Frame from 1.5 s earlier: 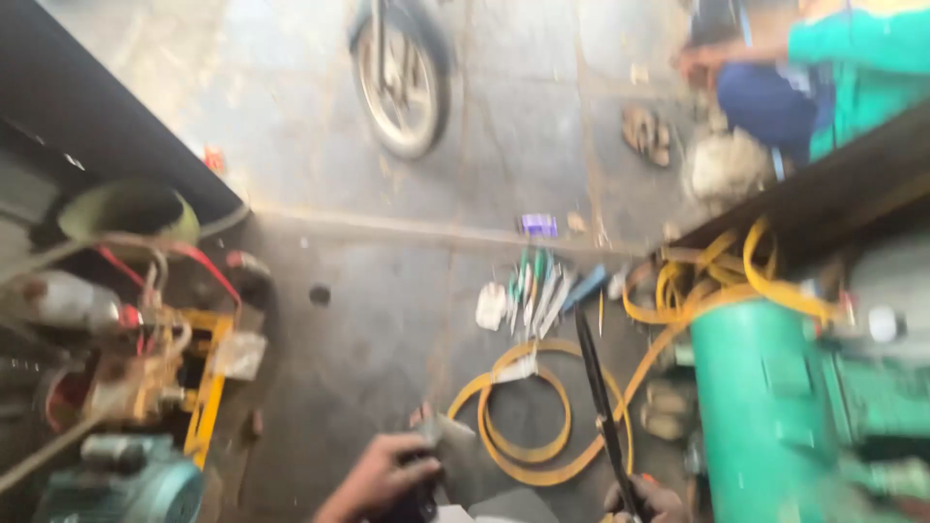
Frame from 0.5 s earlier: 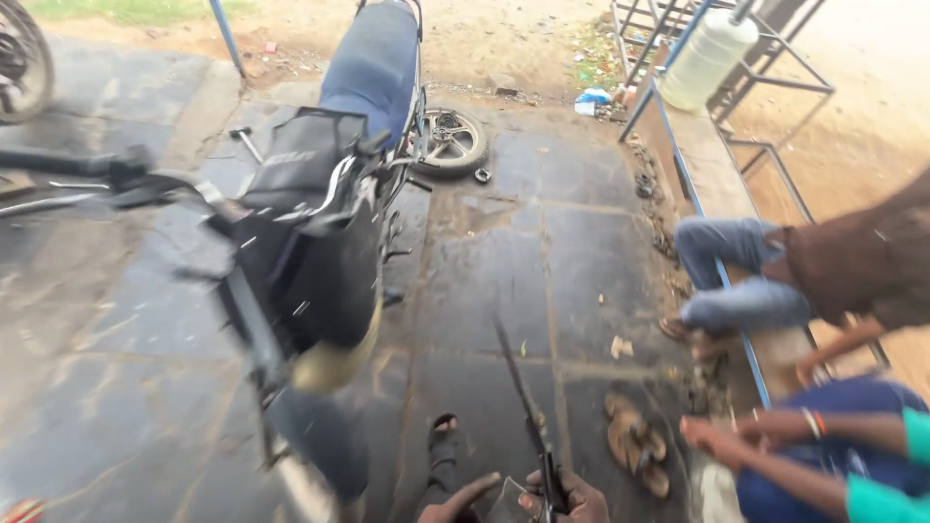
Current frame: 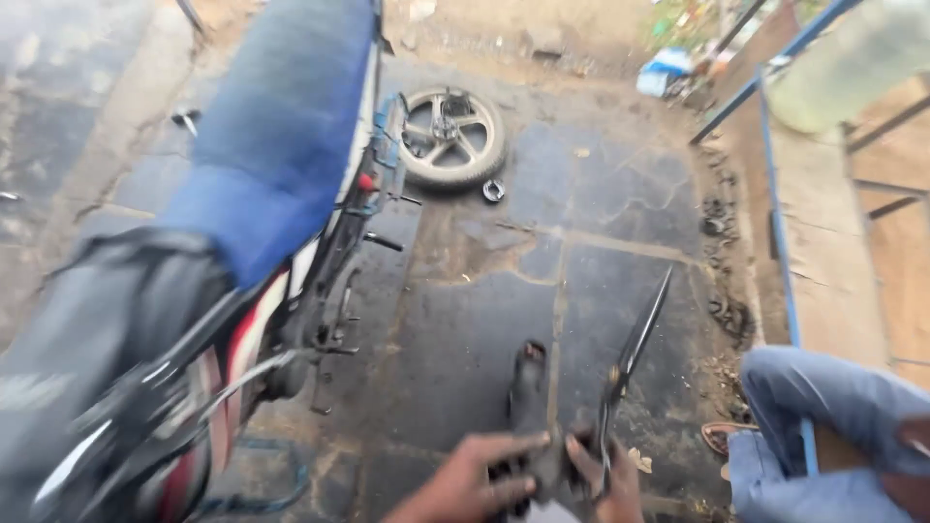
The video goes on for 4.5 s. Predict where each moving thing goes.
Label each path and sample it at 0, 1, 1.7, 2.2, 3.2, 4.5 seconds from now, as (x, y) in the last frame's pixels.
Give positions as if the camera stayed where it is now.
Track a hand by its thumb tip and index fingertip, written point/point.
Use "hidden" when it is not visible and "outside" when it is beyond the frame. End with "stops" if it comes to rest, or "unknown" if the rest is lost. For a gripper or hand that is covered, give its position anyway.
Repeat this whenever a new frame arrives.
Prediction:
large metal scissors: (616, 381) (513, 76) (518, 112) (493, 103) (470, 89) (491, 118)
dark cloth rag: (520, 477) (486, 119) (472, 122) stops
grey rubber tube piece: (549, 462) (480, 108) (470, 118) stops
left hand: (523, 476)/(535, 422) (484, 104)/(480, 113) (447, 111)/(446, 113) (449, 120)/(435, 113) (447, 121)/(428, 113) (456, 121)/(454, 105)
right hand: (568, 436)/(570, 426) (522, 101)/(528, 104) (532, 127)/(536, 120) (515, 111)/(519, 106) (493, 90)/(496, 77) (509, 131)/(513, 121)

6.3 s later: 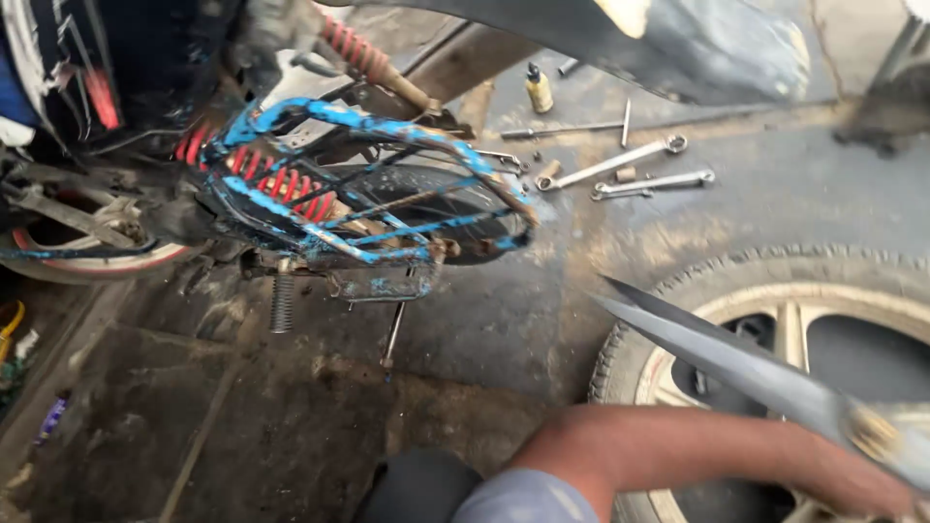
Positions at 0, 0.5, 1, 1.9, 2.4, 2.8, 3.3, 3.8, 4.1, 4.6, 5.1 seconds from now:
black rubber damper block: hidden (821, 430) (842, 474) (722, 460) stops
left hand: (861, 488)/(893, 497) (822, 476)/(847, 453) (817, 519)/(862, 470) outside outside outside outside outside outside outside outside

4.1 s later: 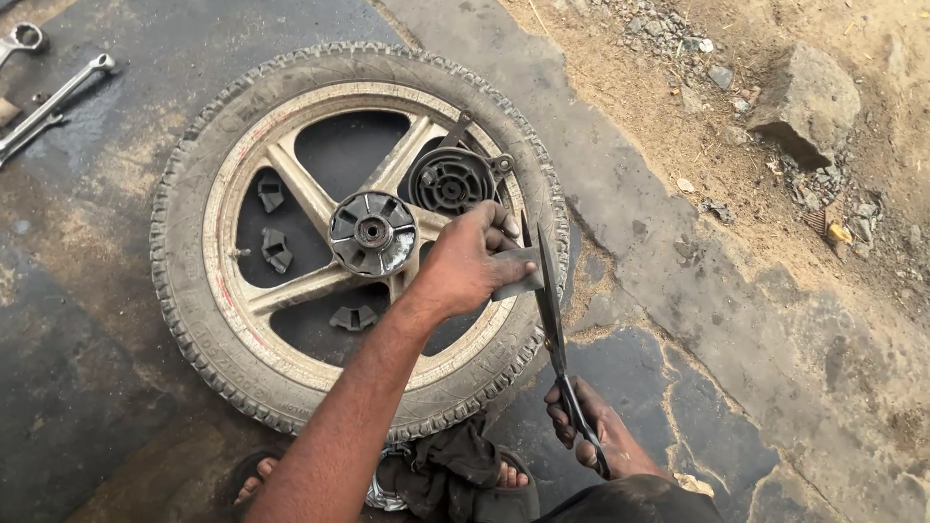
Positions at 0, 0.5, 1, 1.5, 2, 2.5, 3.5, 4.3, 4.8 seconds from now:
large metal scissors: (555, 346) (550, 347) (547, 346) (541, 364) (570, 377) (546, 328) (570, 357) (543, 313) (546, 312)
grey rubber tube piece: (517, 273) (510, 275) (511, 276) (497, 297) hidden hidden hidden hidden hidden
narrow rubber strip: hidden hidden hidden hidden (466, 242) (507, 245) (500, 252) (524, 234) (531, 243)
left hand: (531, 266)/(516, 238) (523, 267)/(505, 226) (523, 266)/(502, 224) (510, 301)/(524, 259) (471, 251)/(477, 242) (513, 248)/(507, 233) (512, 267)/(508, 238) (530, 239)/(510, 226) (532, 249)/(516, 237)
right hand: (588, 434)/(552, 401) (580, 439)/(555, 410) (559, 430)/(558, 421) (553, 441)/(558, 431) (567, 451)/(570, 425) (560, 422)/(539, 384) (568, 431)/(578, 422) (534, 403)/(530, 368) (541, 404)/(533, 372)

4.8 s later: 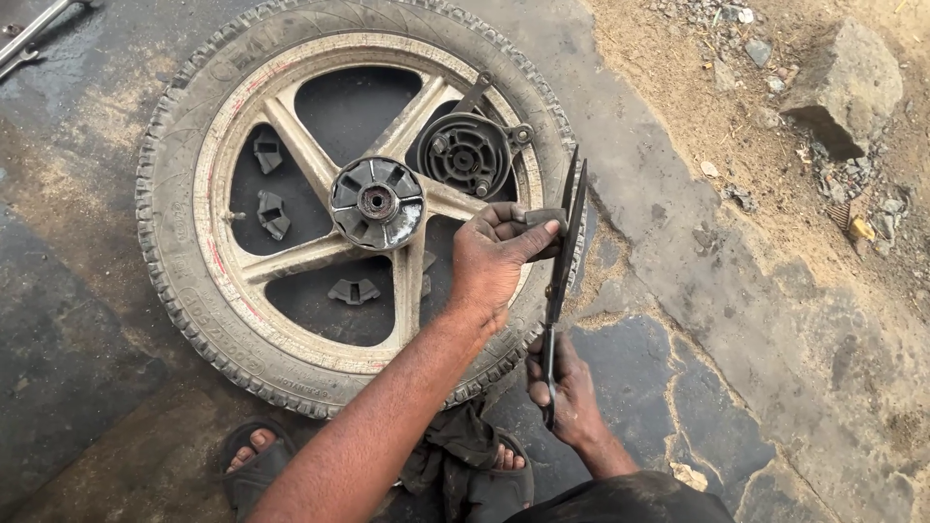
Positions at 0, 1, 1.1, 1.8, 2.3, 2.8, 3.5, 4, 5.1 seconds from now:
large metal scissors: (554, 295) (617, 385) (614, 382) (604, 370) stops
narrow rubber strip: (543, 221) (357, 147) (378, 158) hidden hidden hidden hidden hidden hidden
left hand: (545, 228)/(528, 214) (366, 155)/(367, 143) (373, 154)/(385, 144) (311, 177)/(295, 174) (331, 165)/(323, 155) (321, 248)/(311, 242) (283, 204)/(272, 207) (279, 191)/(270, 198) (366, 206)/(350, 179)
right hand: (542, 390)/(534, 355) (603, 442)/(629, 422) (601, 440)/(630, 422) (430, 200)/(419, 181) (411, 220)/(396, 188) (400, 194)/(382, 181) (401, 219)/(386, 189) (411, 209)/(396, 183) (763, 166)/(666, 140)

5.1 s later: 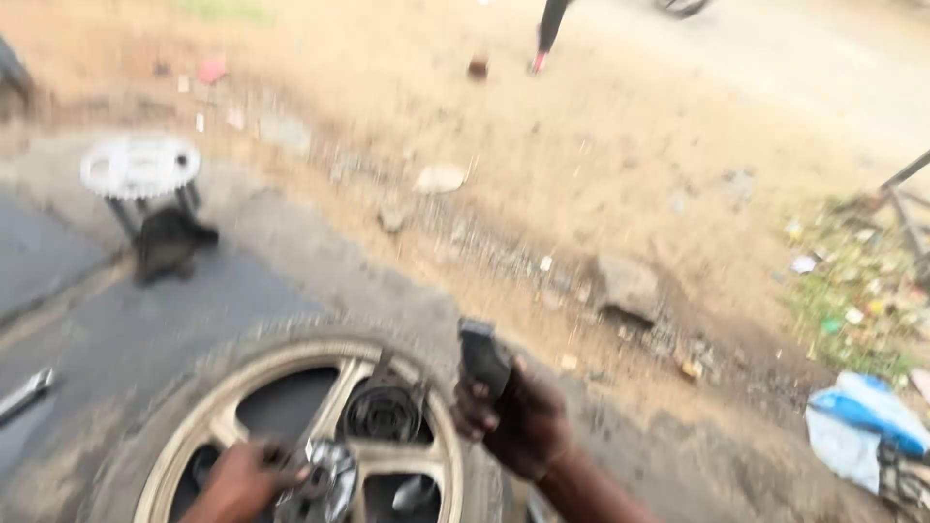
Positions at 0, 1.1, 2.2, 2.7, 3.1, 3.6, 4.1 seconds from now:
black rubber damper block: (484, 356) hidden (416, 500) (414, 499) (393, 492) (402, 482) (410, 472)
left hand: (308, 457)/(291, 438) (340, 438)/(327, 423) (354, 441)/(352, 433) (352, 451)/(353, 437) (346, 441)/(348, 439) (308, 458)/(281, 439) outside

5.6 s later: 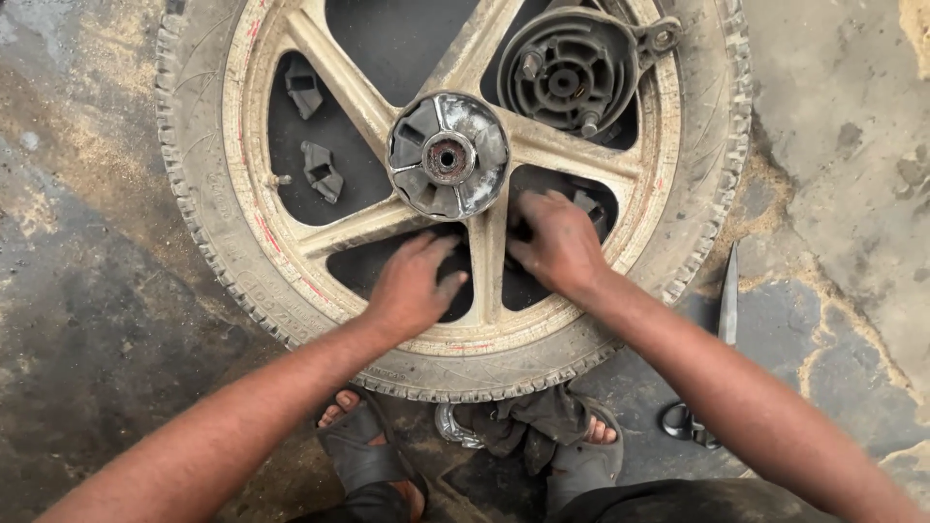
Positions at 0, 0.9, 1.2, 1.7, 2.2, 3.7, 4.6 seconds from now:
large metal scissors: (724, 341) (724, 341) (724, 341) (724, 341) (713, 344) (694, 271) (721, 299)
black rubber damper block: hidden (526, 245) (511, 260) (571, 258) (649, 244) (678, 204) (627, 178)
left hand: (462, 282)/(452, 235) (509, 260)/(512, 234) (498, 278)/(505, 252) (602, 280)/(589, 206) (658, 219)/(652, 192) (650, 202)/(674, 135) (645, 147)/(642, 65)
right hand: (517, 240)/(517, 207) (532, 294)/(522, 203) (513, 279)/(506, 244) (621, 281)/(640, 266) (704, 408)/(737, 397) (618, 379)/(703, 318) (669, 361)/(698, 349)

